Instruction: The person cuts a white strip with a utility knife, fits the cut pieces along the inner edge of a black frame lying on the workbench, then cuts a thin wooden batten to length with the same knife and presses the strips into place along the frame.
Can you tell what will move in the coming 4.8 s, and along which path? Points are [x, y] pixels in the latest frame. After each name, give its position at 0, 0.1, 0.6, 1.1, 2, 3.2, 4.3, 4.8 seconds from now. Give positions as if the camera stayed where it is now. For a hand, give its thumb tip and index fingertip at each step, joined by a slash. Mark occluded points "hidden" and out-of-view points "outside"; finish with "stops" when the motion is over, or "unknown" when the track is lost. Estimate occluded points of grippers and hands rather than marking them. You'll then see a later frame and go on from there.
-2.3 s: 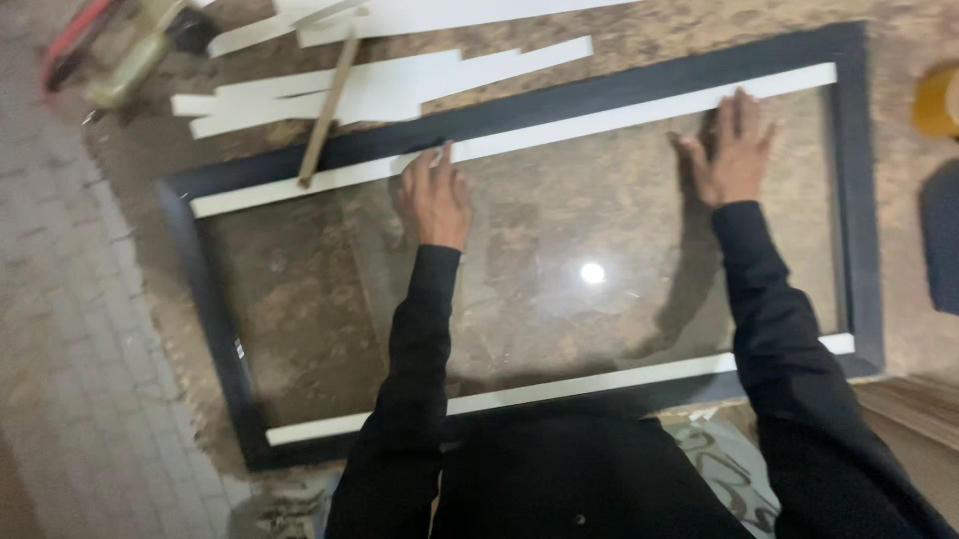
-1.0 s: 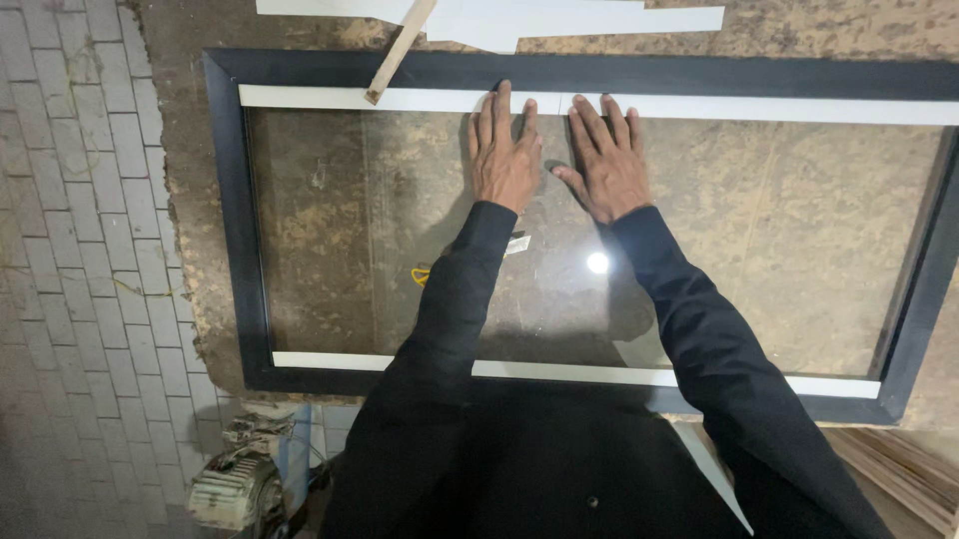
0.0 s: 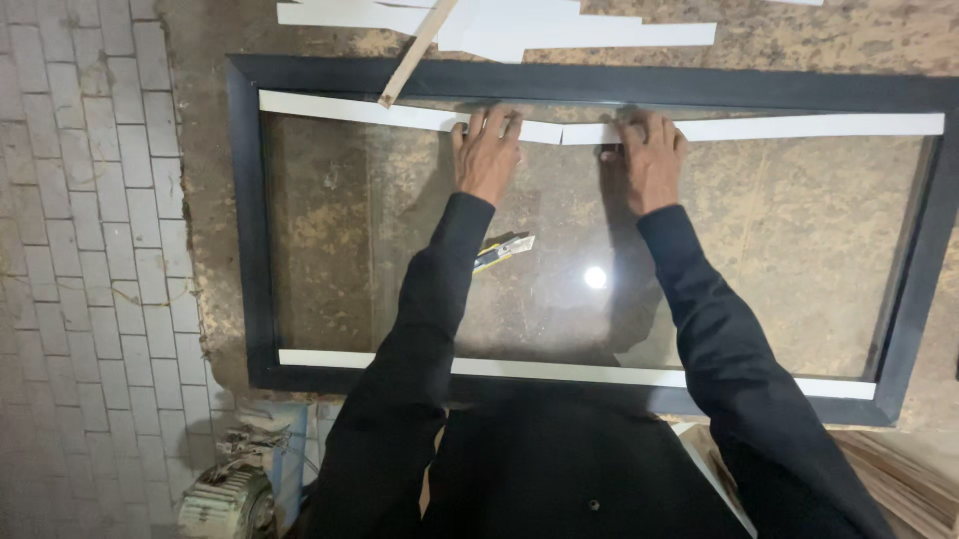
shorter white strip: [411, 117] [411, 122] [443, 201] [355, 391] [416, 348] [400, 350] [406, 337] [437, 381]
longer white strip: [752, 127] [755, 134] [748, 272] [745, 361] [707, 363] [696, 355] [706, 354] [693, 344]
left hand: [520, 147]/[523, 104] [521, 146]/[520, 115] [502, 193]/[523, 168] [483, 371]/[507, 347] [524, 350]/[546, 341] [511, 355]/[513, 339] [505, 349]/[513, 340] [531, 394]/[535, 382]
right hand: [597, 147]/[607, 110] [599, 146]/[610, 118] [704, 284]/[688, 250] [589, 376]/[581, 356] [568, 364]/[574, 348] [569, 360]/[577, 345] [571, 363]/[571, 348] [559, 378]/[552, 362]

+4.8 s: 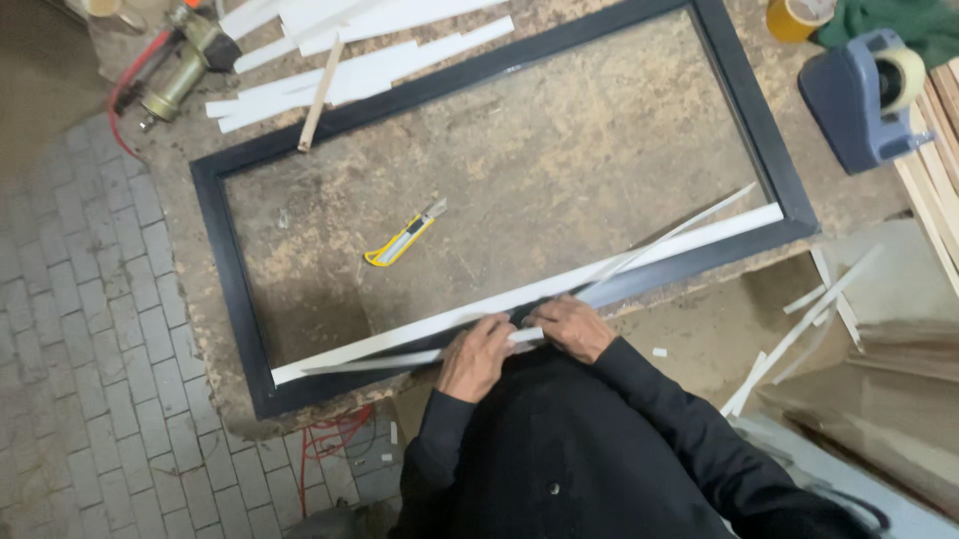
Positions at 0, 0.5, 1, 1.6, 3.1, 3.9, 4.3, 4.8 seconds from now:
shorter white strip: [420, 356] [375, 382] [437, 307] [479, 301] hidden hidden hidden hidden
longer white strip: [637, 253] [641, 272] [586, 258] [626, 175] [547, 2] outside stops
thin wooden batten: [322, 91] [322, 91] [322, 91] [322, 91] [333, 99] [317, 83] [316, 86] [285, 149]
left hand: [509, 342]/[508, 330] [481, 338]/[480, 329] [548, 282]/[546, 270] [478, 290]/[468, 263] [338, 139]/[303, 116] [309, 144]/[277, 115] [287, 127]/[266, 113] [277, 210]/[271, 215]
right hand: [542, 335]/[528, 321] [615, 287]/[610, 276] [573, 278]/[554, 262] [593, 200]/[586, 189] [520, 9]/outside [651, 231]/[650, 206] [675, 246]/[677, 216] [593, 253]/[591, 225]

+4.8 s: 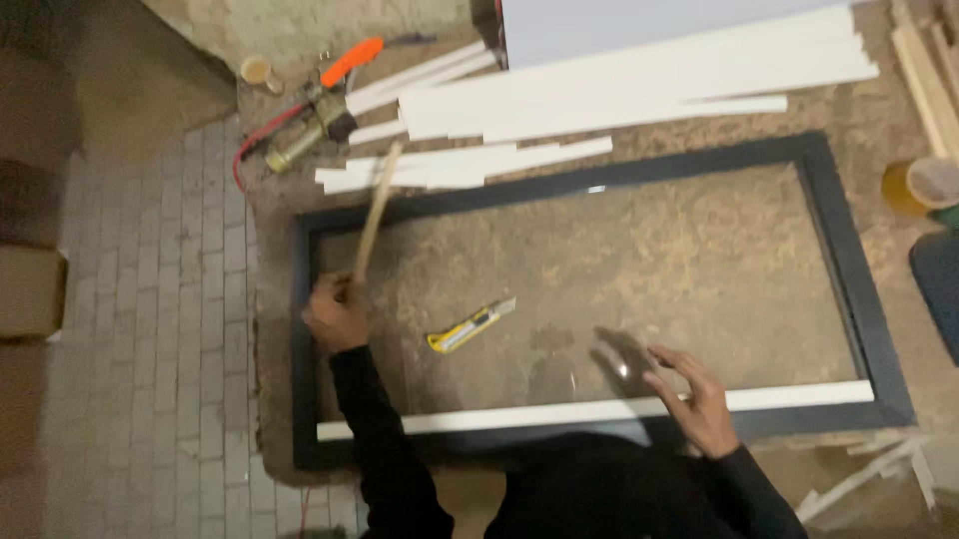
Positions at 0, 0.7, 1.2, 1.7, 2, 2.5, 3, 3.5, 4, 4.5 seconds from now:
thin wooden batten: [375, 217] [735, 397] [662, 381] [673, 378] [680, 377] [686, 393] [678, 396] [682, 395] [678, 396] [684, 408]
yellow utility knife: [470, 325] [479, 318] [593, 432] [601, 432] [604, 429] [596, 433] [591, 436] [612, 443] [613, 443] [623, 445]
left hand: [354, 271]/[348, 273] [502, 306]/[490, 291] [594, 435]/[596, 402] [604, 435]/[591, 431] [612, 434]/[592, 425] [616, 439]/[593, 428] [609, 440]/[590, 402] [616, 451]/[604, 404] [617, 454]/[608, 408] [610, 430]/[617, 441]
right hand: [650, 378]/[653, 349] [694, 404]/[708, 379] [629, 396]/[626, 392] [637, 392]/[632, 389] [645, 391]/[640, 392] [649, 400]/[643, 402] [644, 402]/[639, 406] [650, 399]/[644, 400] [646, 400]/[640, 402] [648, 404]/[646, 407]

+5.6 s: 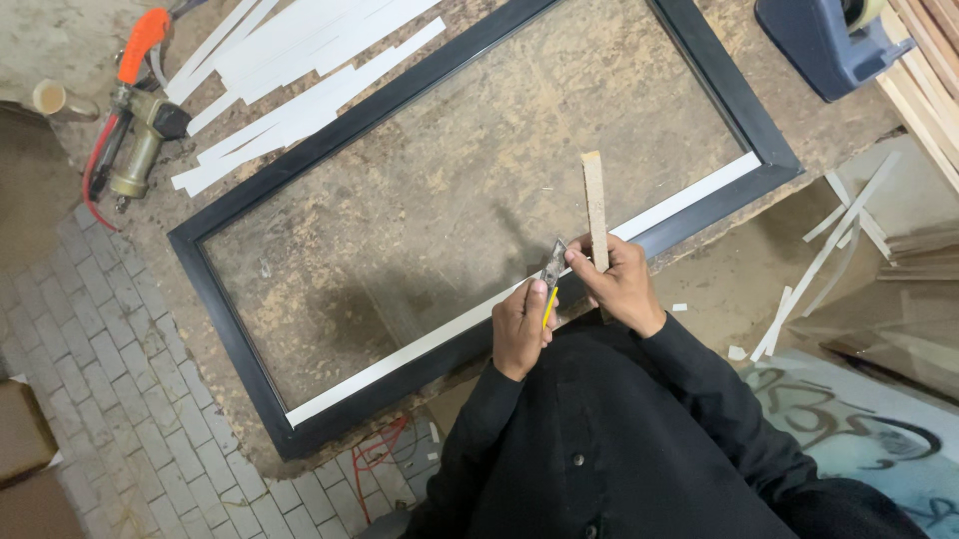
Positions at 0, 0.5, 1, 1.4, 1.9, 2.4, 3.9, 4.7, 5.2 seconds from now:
thin wooden batten: [598, 237] [601, 232] [603, 233] [595, 231] [737, 150] [756, 96] stops
yellow utility knife: [550, 287] [553, 285] [553, 287] [550, 284] [607, 274] [801, 150] [825, 87] [833, 88] [847, 131]
piece of clear tape: hidden hidden hidden hidden hidden hidden [798, 133] [810, 169] [857, 139]
left hand: [539, 280]/[556, 306] [548, 278]/[557, 300] [546, 277]/[555, 303] [541, 270]/[560, 281] [607, 257]/[615, 261] [806, 127]/[794, 127] [813, 134]/[809, 158] [801, 151]/[798, 171] [838, 142]/[819, 176]
right hand: [569, 253]/[572, 254] [572, 252]/[572, 252] [571, 250]/[569, 249] [578, 245]/[580, 226] [721, 159]/[725, 137] [781, 176]/[785, 139] [795, 114]/[800, 84] [798, 119]/[811, 87] [854, 149]/[823, 113]

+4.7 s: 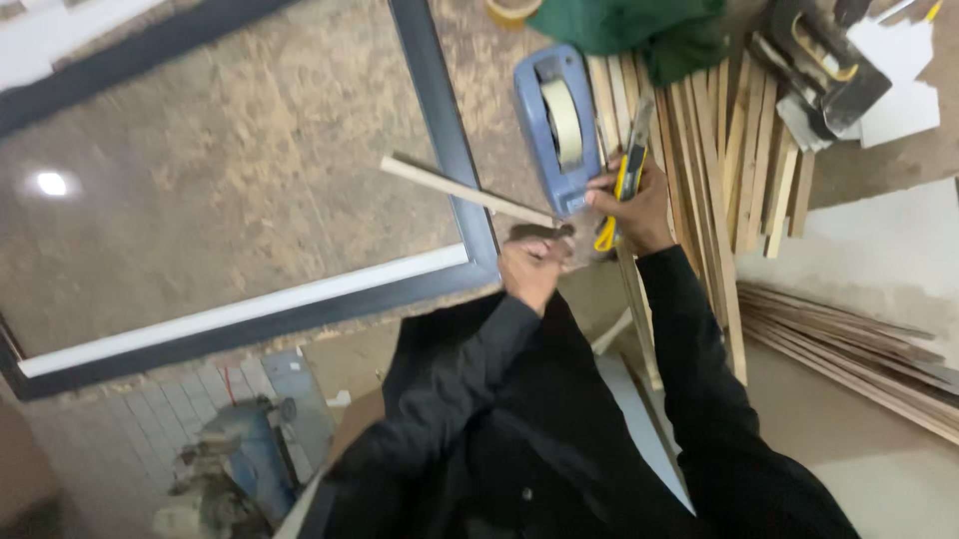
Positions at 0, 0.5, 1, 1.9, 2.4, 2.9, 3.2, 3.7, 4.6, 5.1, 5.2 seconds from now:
yellow utility knife: [626, 174] [553, 254] [460, 317] [436, 313] [433, 318] [435, 318] [447, 316] [450, 313] [431, 345] stops
piece of clear tape: [574, 252] [517, 283] [429, 315] hidden hidden hidden hidden hidden hidden hidden hidden
left hand: [572, 232]/[564, 250] [499, 281]/[475, 307] [426, 320]/[412, 340] [405, 326]/[399, 340] [407, 323]/[399, 336] [403, 322]/[395, 336] [412, 326]/[401, 339] [404, 336]/[403, 341] [388, 342]/[398, 311] [387, 329]/[389, 293] [366, 315]/[362, 259]
right hand: [586, 195]/[610, 164] [550, 275]/[543, 226] [446, 331]/[431, 283] [422, 326]/[413, 276] [423, 328]/[412, 287] [420, 318]/[422, 297] [429, 309]/[433, 299] [434, 298]/[435, 294] [408, 338]/[416, 342] [403, 341]/[415, 344] [400, 344]/[410, 339]

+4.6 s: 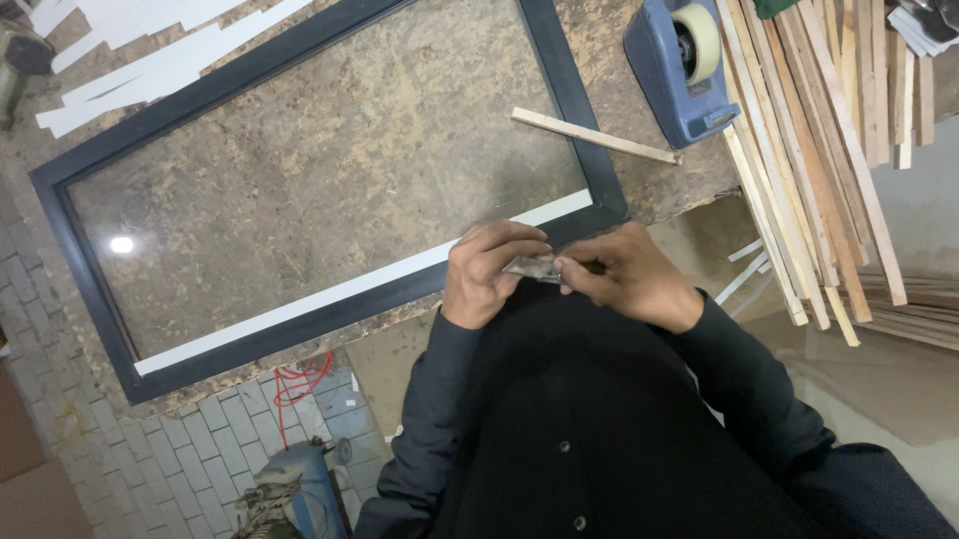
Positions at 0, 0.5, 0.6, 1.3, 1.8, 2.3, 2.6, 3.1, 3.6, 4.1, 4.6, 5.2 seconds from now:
yellow utility knife: [578, 273] [572, 278] [570, 281] [575, 282] [570, 279] [580, 291] [566, 289] [589, 267] [573, 301] [551, 274] [553, 256] [561, 257]
left hand: [541, 266]/[540, 243] [528, 265]/[531, 226] [507, 252]/[502, 195] [530, 252]/[535, 251] [526, 258]/[534, 254] [522, 287]/[529, 281] [533, 299]/[537, 288] [514, 294]/[507, 279] [538, 288]/[531, 271] [488, 257]/[495, 228] [510, 249]/[499, 228] [516, 249]/[507, 228]
right hand: [557, 264]/[558, 276] [542, 279]/[548, 288] [539, 282]/[542, 284] [544, 282]/[547, 271] [537, 281]/[533, 269] [538, 270]/[522, 274] [546, 280]/[532, 278] [558, 259]/[552, 256] [552, 278]/[552, 265] [541, 265]/[543, 242] stops

